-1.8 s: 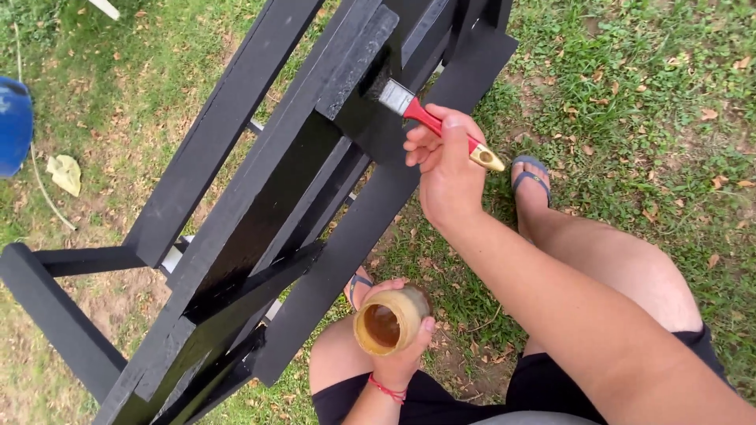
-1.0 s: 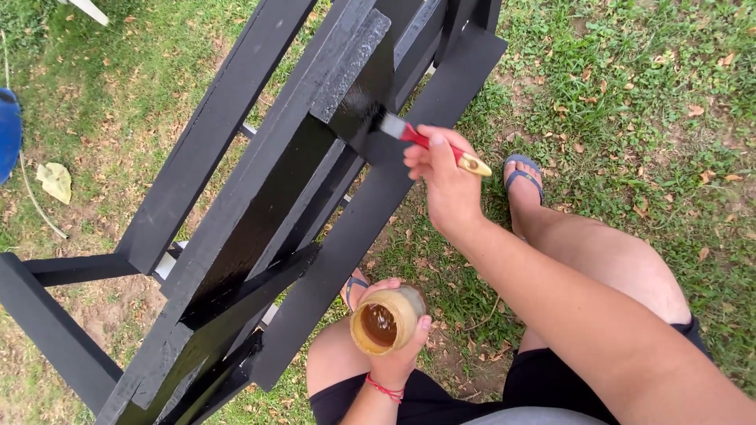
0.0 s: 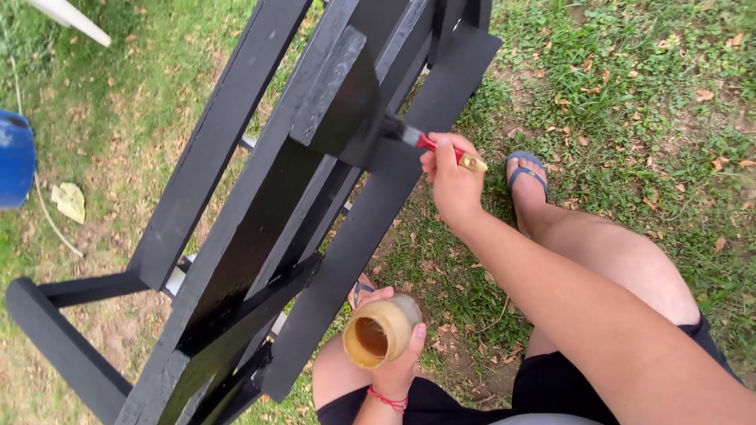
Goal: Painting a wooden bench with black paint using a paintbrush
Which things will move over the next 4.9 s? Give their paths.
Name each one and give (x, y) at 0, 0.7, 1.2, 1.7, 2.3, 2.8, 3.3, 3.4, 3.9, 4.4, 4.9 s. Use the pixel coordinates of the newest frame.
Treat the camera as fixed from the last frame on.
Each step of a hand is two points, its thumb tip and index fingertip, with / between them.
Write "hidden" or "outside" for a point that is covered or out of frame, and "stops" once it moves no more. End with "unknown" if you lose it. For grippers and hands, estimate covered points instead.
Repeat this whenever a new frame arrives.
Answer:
red-handled paintbrush: (425, 142) (402, 153) (413, 174) (443, 148) (430, 222) (429, 181) (385, 172) (383, 170) (427, 190) (401, 158) (400, 160)
glass jar of varnish: (380, 332) (389, 331) (390, 331) (381, 337) (376, 340) (373, 340) (363, 343) stops
left hand: (422, 321)/(389, 297) (426, 322)/(393, 295) (426, 325)/(393, 298) (418, 331)/(381, 304) (411, 333)/(376, 306) (409, 330)/(369, 307) (400, 337)/(359, 309) (401, 338)/(361, 309) (399, 338)/(359, 309) (401, 336)/(362, 310) (404, 334)/(363, 307)
right hand: (441, 141)/(427, 140) (434, 154)/(411, 150) (427, 171)/(412, 169) (471, 151)/(447, 148) (474, 286)/(423, 238) (439, 193)/(433, 181) (380, 197)/(381, 164) (378, 196)/(382, 163) (436, 211)/(423, 194) (412, 164)/(420, 170) (409, 168)/(410, 174)

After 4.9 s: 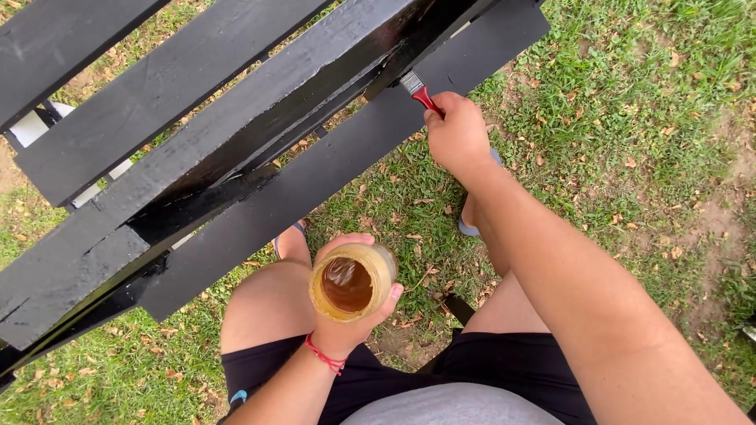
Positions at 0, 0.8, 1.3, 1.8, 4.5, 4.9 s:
red-handled paintbrush: (425, 98) (431, 89) (452, 108) (418, 97) outside outside
glass jar of varnish: (352, 281) (352, 282) (350, 280) (355, 284) outside outside
left hand: (397, 285)/(360, 244) (396, 284)/(362, 243) (395, 282)/(362, 242) (401, 286)/(366, 243) outside outside
right hand: (433, 111)/(428, 118) (445, 96)/(439, 107) (478, 140)/(461, 137) (418, 103)/(426, 120) outside outside

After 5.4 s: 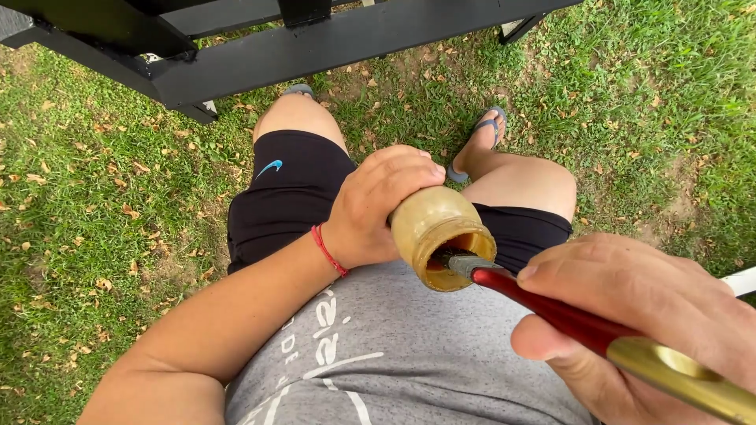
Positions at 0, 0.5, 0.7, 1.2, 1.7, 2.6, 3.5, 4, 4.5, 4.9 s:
red-handled paintbrush: (520, 289) (515, 271) (536, 254) (593, 194) (587, 56) outside outside outside outside outside
glass jar of varnish: (442, 236) (440, 230) (439, 223) (467, 180) (455, 92) (425, 74) (433, 59) (423, 68) (430, 59) (433, 56)
left hand: (444, 219)/(437, 179) (442, 209)/(435, 170) (441, 204)/(433, 167) (473, 175)/(462, 123) (474, 118)/(464, 52) (450, 91)/(439, 43) (455, 81)/(445, 31) (448, 89)/(437, 39) (453, 81)/(444, 32) (456, 81)/(449, 32)
right hand: (521, 351)/(524, 281) (540, 311)/(538, 256) (613, 268)/(594, 229) (658, 164)/(643, 179) (616, 76)/(588, 61) (526, 14)/outside (552, 10)/outside outside outside (541, 13)/(545, 3)

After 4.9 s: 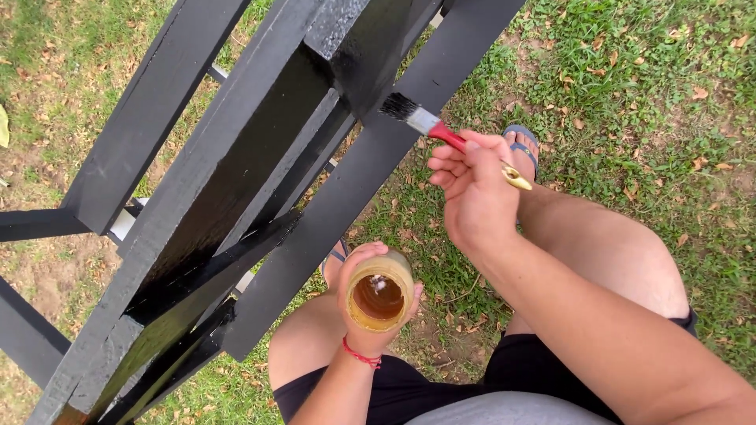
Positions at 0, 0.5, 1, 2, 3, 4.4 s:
red-handled paintbrush: (443, 133) (441, 126) (440, 118) (445, 94) (461, 99) (419, 102)
glass jar of varnish: (379, 290) (375, 294) (376, 294) (378, 290) (398, 269) (395, 265)
left hand: (420, 290)/(380, 254) (418, 290)/(371, 256) (418, 292)/(372, 258) (418, 287)/(377, 253) (437, 268)/(397, 236) (435, 263)/(395, 232)
right hand: (465, 146)/(462, 138) (462, 137)/(458, 130) (456, 149)/(456, 134) (464, 108)/(464, 100) (492, 127)/(477, 115) (433, 111)/(426, 107)

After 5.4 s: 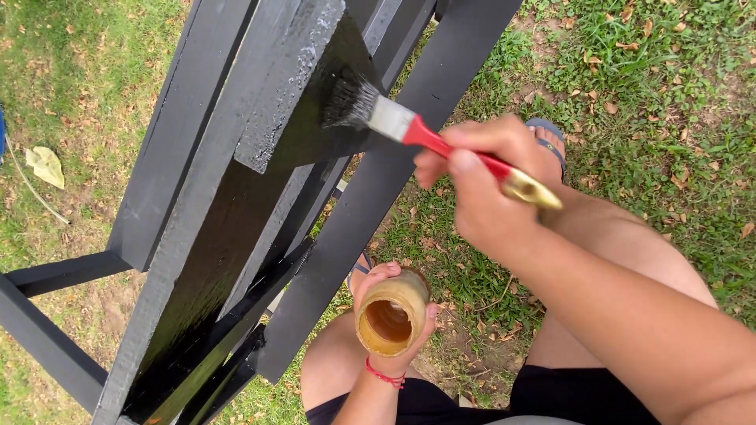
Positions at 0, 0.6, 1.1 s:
red-handled paintbrush: (423, 136) (422, 116) (409, 111)
right hand: (457, 146)/(451, 142) (433, 131)/(430, 127) (419, 113)/(412, 113)

